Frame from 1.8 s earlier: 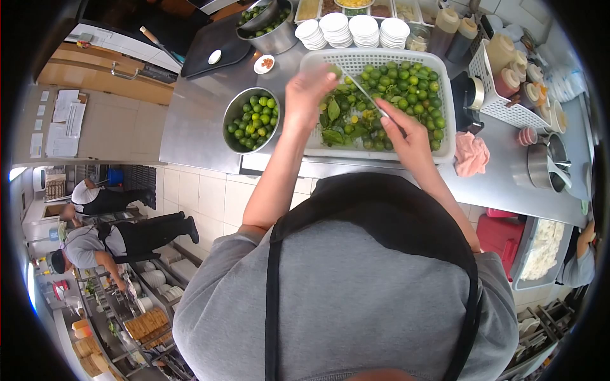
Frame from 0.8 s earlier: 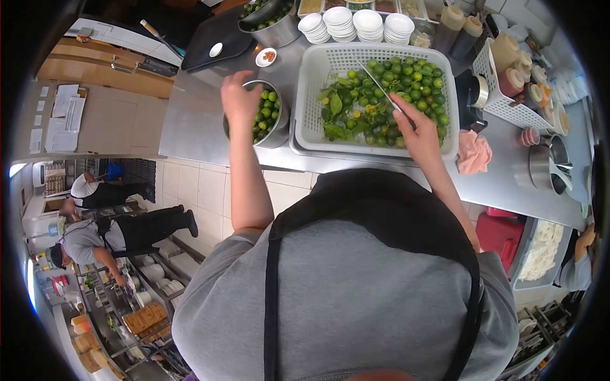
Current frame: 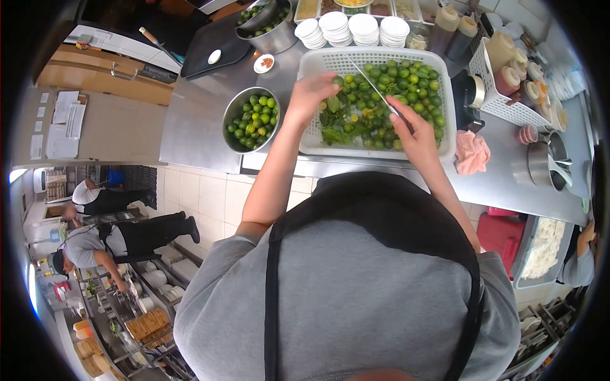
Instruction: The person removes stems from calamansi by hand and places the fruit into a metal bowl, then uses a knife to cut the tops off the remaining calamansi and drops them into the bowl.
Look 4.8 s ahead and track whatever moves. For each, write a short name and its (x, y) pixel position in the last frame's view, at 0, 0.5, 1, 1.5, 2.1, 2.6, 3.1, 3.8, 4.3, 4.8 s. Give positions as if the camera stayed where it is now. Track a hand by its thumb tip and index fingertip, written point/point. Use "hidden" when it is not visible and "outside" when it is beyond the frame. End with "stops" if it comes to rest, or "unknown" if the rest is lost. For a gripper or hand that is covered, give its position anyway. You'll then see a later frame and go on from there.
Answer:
small kitchen knife: (382, 97) (371, 102) (364, 105) (372, 104) (365, 101) (380, 103) (385, 98) (363, 103) (379, 101) (368, 99)
green calamansi: (336, 81) (328, 72) (327, 78) (342, 82) (337, 81) (249, 97) hidden hidden hidden hidden
green calamansi: hidden hidden hidden hidden hidden hidden hidden (329, 75) (340, 75) (342, 80)
left hand: (333, 85)/(335, 74) (321, 70)/(325, 60) (320, 71)/(323, 63) (341, 84)/(343, 75) (339, 81)/(338, 73) (252, 93)/(245, 90) (333, 80)/(332, 78) (325, 73)/(326, 65) (346, 80)/(340, 69) (343, 80)/(341, 72)
right hand: (391, 115)/(389, 99) (383, 120)/(379, 102) (380, 123)/(376, 104) (383, 116)/(380, 98) (380, 117)/(375, 100) (388, 116)/(385, 100) (395, 117)/(393, 101) (378, 119)/(376, 102) (390, 113)/(389, 96) (381, 114)/(377, 98)

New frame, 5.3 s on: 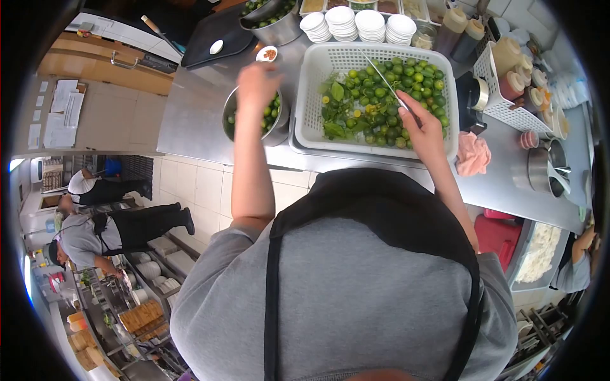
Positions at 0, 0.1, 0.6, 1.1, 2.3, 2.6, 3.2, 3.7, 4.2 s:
small kitchen knife: (394, 92) (392, 94) (394, 95) (368, 98) (369, 98) (387, 99) (395, 96) (381, 100) (372, 101)
light green calamansi: (353, 74) (353, 74) (344, 61) (330, 66) (335, 71) (267, 75) hidden hidden hidden
green calamansi: hidden hidden hidden hidden hidden hidden (347, 79) (330, 74) (340, 76)
left hand: (278, 73)/(272, 63) (320, 69)/(316, 64) (341, 66)/(342, 56) (329, 64)/(327, 56) (326, 67)/(330, 62) (270, 71)/(265, 63) (346, 86)/(341, 75) (327, 77)/(329, 66) (336, 73)/(335, 64)
right hand: (401, 109)/(400, 93) (399, 109)/(398, 92) (401, 112)/(400, 96) (383, 117)/(379, 98) (380, 114)/(376, 96) (394, 111)/(392, 94) (403, 112)/(402, 95) (389, 116)/(386, 100) (385, 118)/(381, 100)

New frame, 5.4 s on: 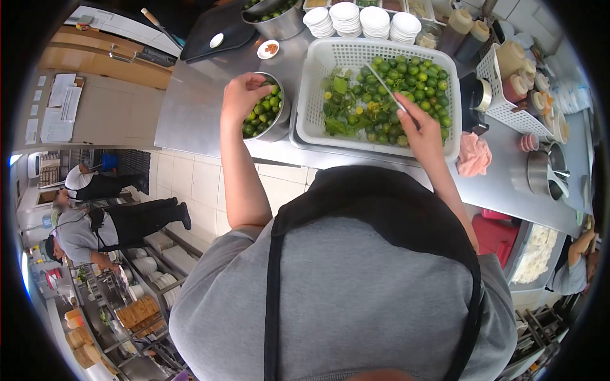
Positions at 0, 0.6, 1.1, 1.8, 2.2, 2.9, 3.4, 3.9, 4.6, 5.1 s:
small kitchen knife: (393, 97) (401, 91) (378, 97) (382, 96) (375, 94) (399, 88) (395, 92) (386, 94) (394, 94) (379, 99)
green calamansi: hidden (355, 67) (342, 65) (348, 62) (342, 57) hidden hidden hidden hidden hidden
green calamansi: hidden hidden hidden hidden hidden hidden hidden hidden (345, 75) (326, 65)
left hand: (271, 84)/(264, 77) (357, 72)/(357, 63) (338, 65)/(337, 59) (344, 63)/(343, 55) (342, 62)/(338, 52) (281, 87)/(271, 79) (358, 77)/(355, 68) (335, 67)/(339, 58) (343, 76)/(345, 70) (316, 63)/(320, 51)
right hand: (399, 111)/(398, 93) (407, 109)/(408, 93) (388, 113)/(385, 98) (391, 113)/(389, 96) (390, 113)/(387, 96) (404, 105)/(404, 88) (401, 110)/(400, 94) (393, 111)/(392, 94) (401, 112)/(400, 95) (389, 118)/(386, 100)

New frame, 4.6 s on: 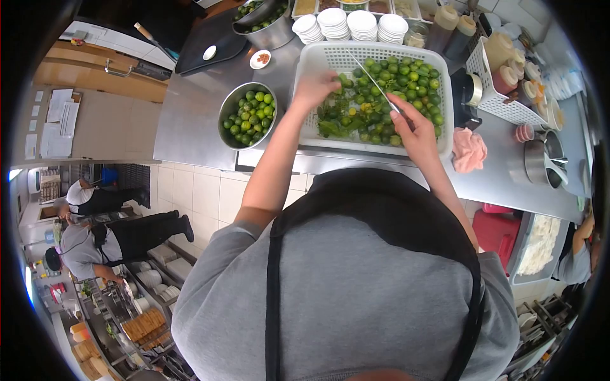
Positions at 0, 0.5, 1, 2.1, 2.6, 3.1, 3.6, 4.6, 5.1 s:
small kitchen knife: (384, 95) (369, 101) (362, 102) (369, 98) (376, 99) (380, 96) (365, 100) (367, 98) (384, 97)
green calamansi: (335, 80) (316, 72) (320, 72) (342, 74) hidden hidden hidden hidden hidden
left hand: (334, 81)/(335, 75) (306, 70)/(309, 59) (314, 70)/(315, 63) (341, 75)/(340, 67) (282, 91)/(275, 81) (329, 82)/(333, 71) (325, 67)/(325, 60) (330, 70)/(332, 64) (298, 96)/(297, 86)
right hand: (392, 112)/(390, 96) (380, 119)/(376, 102) (377, 120)/(372, 102) (380, 112)/(377, 95) (384, 113)/(382, 97) (388, 115)/(386, 99) (379, 118)/(374, 102) (380, 112)/(376, 95) (390, 111)/(389, 96)

